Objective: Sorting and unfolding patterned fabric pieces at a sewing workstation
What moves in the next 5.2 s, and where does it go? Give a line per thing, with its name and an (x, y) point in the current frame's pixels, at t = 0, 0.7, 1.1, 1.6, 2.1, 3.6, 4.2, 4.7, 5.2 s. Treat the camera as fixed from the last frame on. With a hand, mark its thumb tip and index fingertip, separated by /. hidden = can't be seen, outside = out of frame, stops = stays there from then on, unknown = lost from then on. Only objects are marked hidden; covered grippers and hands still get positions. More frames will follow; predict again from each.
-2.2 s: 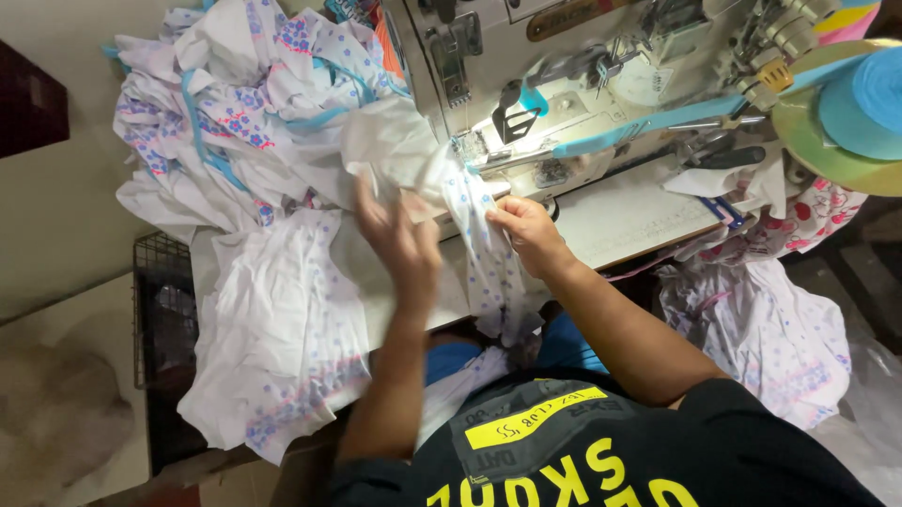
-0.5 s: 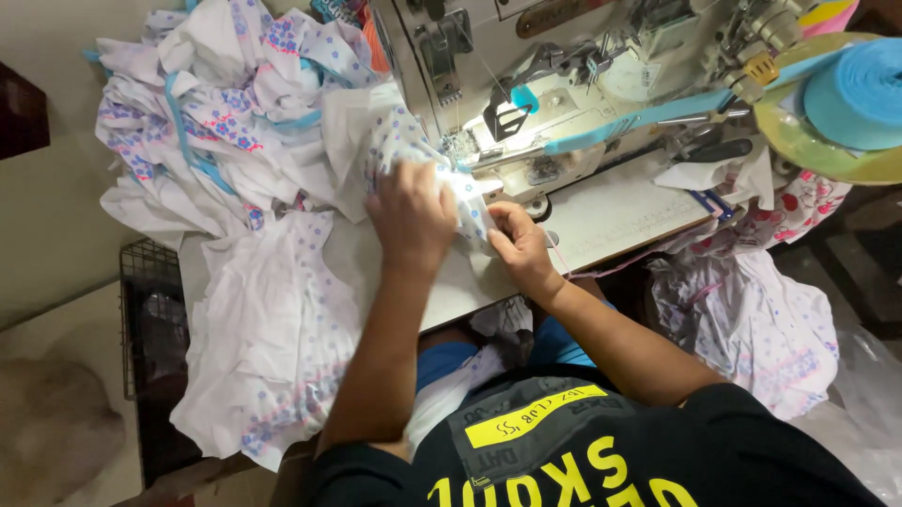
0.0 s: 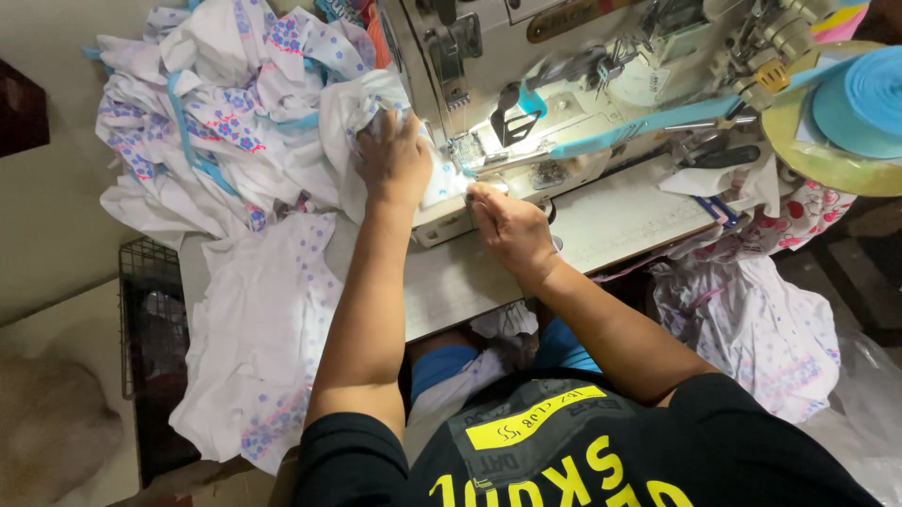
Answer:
white floral fabric piece with blue trim: (381, 141) (418, 238) (470, 269) (363, 276) (416, 237) (436, 209) (427, 204) (404, 175) (385, 168)
left hand: (415, 140)/(413, 120) (446, 241)/(439, 201) (491, 383)/(482, 391) (383, 336)/(388, 323) (448, 214)/(459, 189) (429, 149)/(410, 126) (463, 292)/(470, 278) (390, 196)/(399, 195) (332, 145)/(319, 121)
right hand: (475, 205)/(467, 189) (450, 296)/(440, 292) (539, 278)/(565, 278) (421, 317)/(420, 291) (480, 266)/(473, 264) (498, 256)/(495, 263) (507, 255)/(503, 219) (480, 202)/(468, 191) (491, 227)/(475, 217)

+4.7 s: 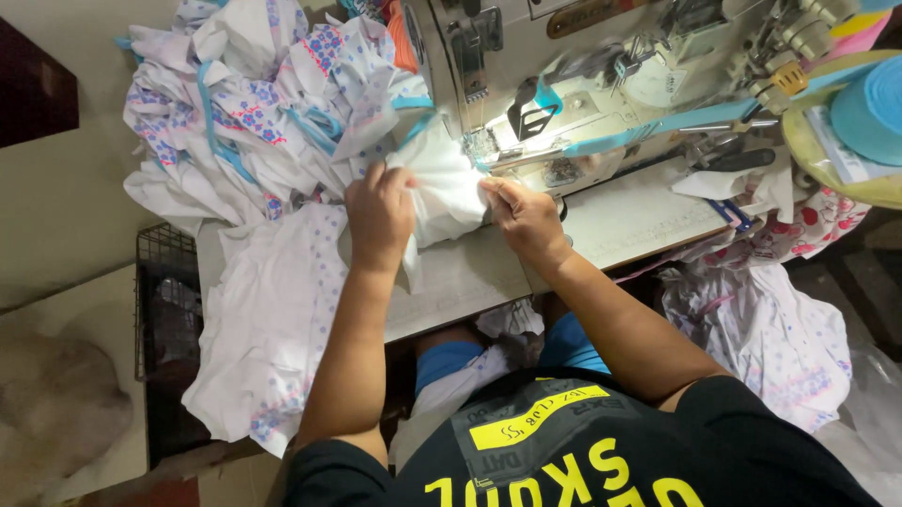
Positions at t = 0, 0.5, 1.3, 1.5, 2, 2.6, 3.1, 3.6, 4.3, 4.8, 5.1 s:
white floral fabric piece with blue trim: (416, 162) (395, 160) (340, 163) (337, 154) (341, 160) (351, 150) (368, 134) stops
white floral fabric piece: (268, 327) (268, 327) (268, 327) (268, 327) (268, 327) (261, 333) (263, 459) (226, 435) (358, 347) (386, 334) (368, 336)
left hand: (401, 185)/(410, 184) (346, 135)/(335, 112) (328, 165)/(284, 132) (379, 180)/(331, 137) (367, 179)/(337, 143) (301, 309)/(298, 309) (271, 397)/(260, 385) (194, 336)/(176, 320) (339, 313)/(343, 294) (360, 307)/(361, 305) (337, 286)/(339, 278)
right hand: (489, 194)/(478, 183) (499, 217)/(484, 207) (372, 137)/(384, 142) (381, 140)/(381, 136) (399, 132)/(398, 131) (368, 196)/(362, 187) (303, 260)/(299, 237) (332, 324)/(310, 249) (493, 342)/(488, 343) (488, 334)/(478, 333) (474, 335)/(468, 330)

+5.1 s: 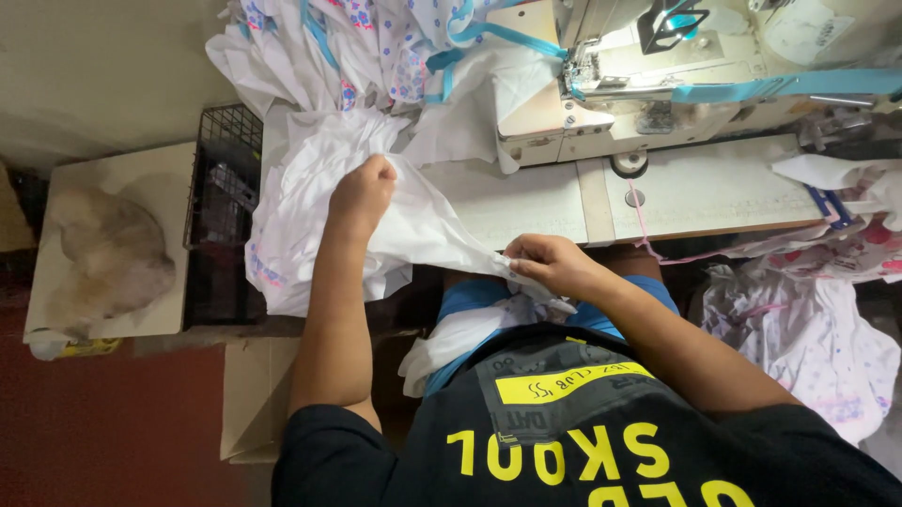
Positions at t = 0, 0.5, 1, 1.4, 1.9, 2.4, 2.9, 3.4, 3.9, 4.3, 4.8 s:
white floral fabric piece: (423, 225) (432, 205) (550, 183) (563, 183) (567, 169) (586, 140) (570, 104) (574, 106) (579, 137) (550, 136) (546, 93)
left hand: (388, 190)/(391, 183) (399, 134)/(397, 132) (531, 103)/(532, 108) (541, 124)/(553, 115) (571, 141)/(572, 102) (526, 172)/(538, 153) (471, 97)/(468, 83) (524, 223)/(533, 218) (536, 227)/(547, 210) (498, 190)/(506, 168) (509, 59)/(511, 40)
right hand: (514, 267)/(508, 261) (519, 257)/(514, 257) (583, 204)/(580, 216) (576, 213)/(575, 216) (590, 221)/(586, 227) (588, 202)/(583, 207) (585, 202)/(584, 213) (567, 174)/(568, 163) (625, 150)/(619, 141) (590, 160)/(583, 175) (582, 155)/(575, 158)

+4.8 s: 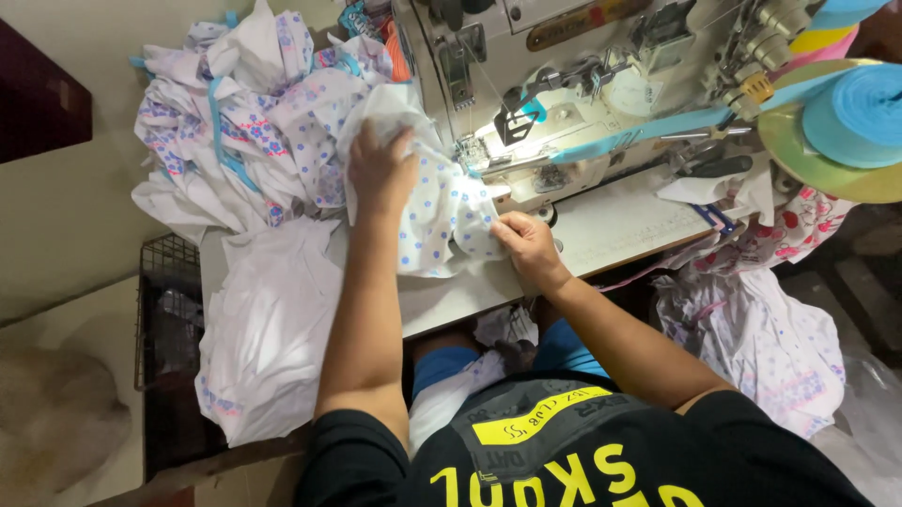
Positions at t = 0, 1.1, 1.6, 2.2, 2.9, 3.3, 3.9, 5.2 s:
white floral fabric piece: (430, 197) (408, 204) (499, 295) (361, 270) (434, 288) (454, 269) (436, 250) (451, 228)
left hand: (411, 155)/(409, 140) (417, 257)/(418, 264) (463, 320)/(454, 321) (415, 279)/(423, 280) (450, 215)/(450, 188) (458, 205)/(453, 169) (497, 279)/(492, 266) (478, 310)/(480, 288)
right hand: (494, 222)/(489, 226) (489, 227)/(475, 216) (570, 240)/(587, 227) (429, 267)/(427, 249) (513, 278)/(509, 280) (532, 245)/(531, 247) (512, 255)/(514, 256) (503, 245)/(500, 246)

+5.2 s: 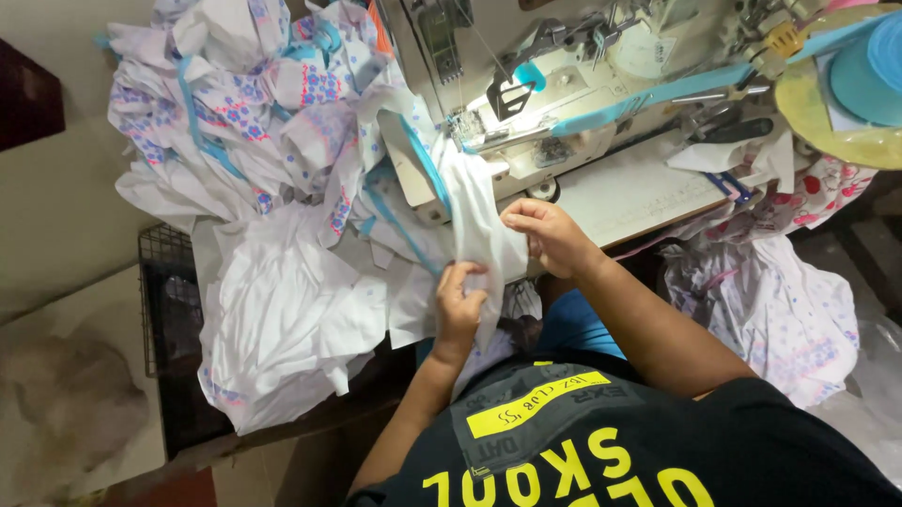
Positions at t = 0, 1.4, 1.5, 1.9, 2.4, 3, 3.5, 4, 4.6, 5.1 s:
white floral fabric piece: (444, 211) (378, 162) (365, 165) (345, 166) (347, 113) stops
white floral fabric piece: (289, 317) (289, 317) (289, 317) (283, 309) (289, 308) (296, 281) (240, 262) (154, 363) (384, 299) (415, 255)
left hand: (480, 290)/(482, 268) (385, 124)/(373, 108) (390, 142)/(364, 117) (320, 301)/(311, 290) (333, 306)/(323, 299) (269, 265)/(262, 256) (76, 243)/(87, 229) outside (359, 256)/(354, 219) (398, 155)/(400, 147)
right hand: (504, 221)/(501, 222) (470, 186)/(461, 177) (432, 208)/(424, 198) (369, 187)/(358, 150) (363, 250)/(355, 250) (326, 294)/(329, 278) (240, 219)/(221, 157) (291, 317)/(265, 308) (449, 298)/(450, 291) (468, 260)/(462, 247)

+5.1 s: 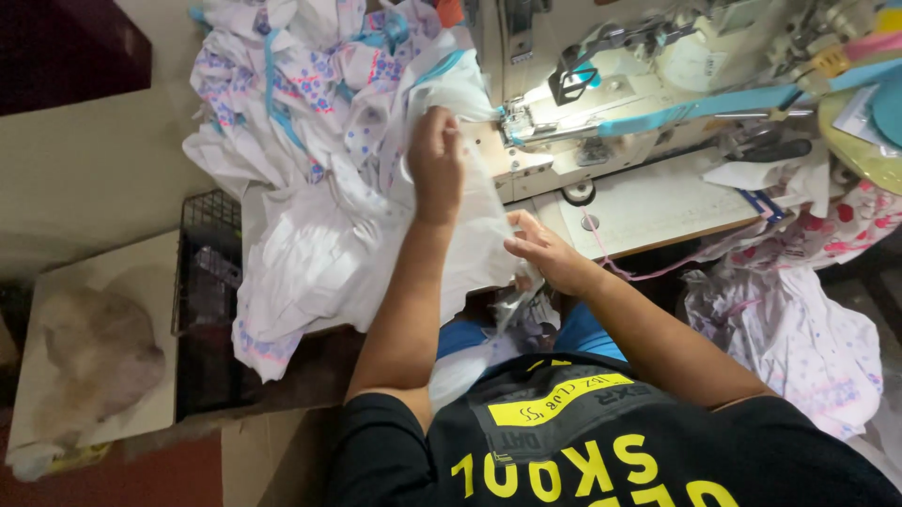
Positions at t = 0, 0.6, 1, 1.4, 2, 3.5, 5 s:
white floral fabric piece: (451, 232) (471, 238) (470, 217) (475, 185) (471, 206) (477, 188) (453, 147)
left hand: (450, 134)/(454, 126) (512, 176)/(511, 148) (507, 179)/(501, 156) (452, 191)/(452, 168) (520, 297)/(519, 304) (462, 199)/(460, 182) (428, 114)/(436, 83)
right hand: (503, 240)/(496, 230) (541, 233)/(537, 231) (540, 226)/(536, 230) (531, 208)/(527, 215) (554, 200)/(550, 203) (541, 211)/(538, 220) (524, 182)/(515, 162)

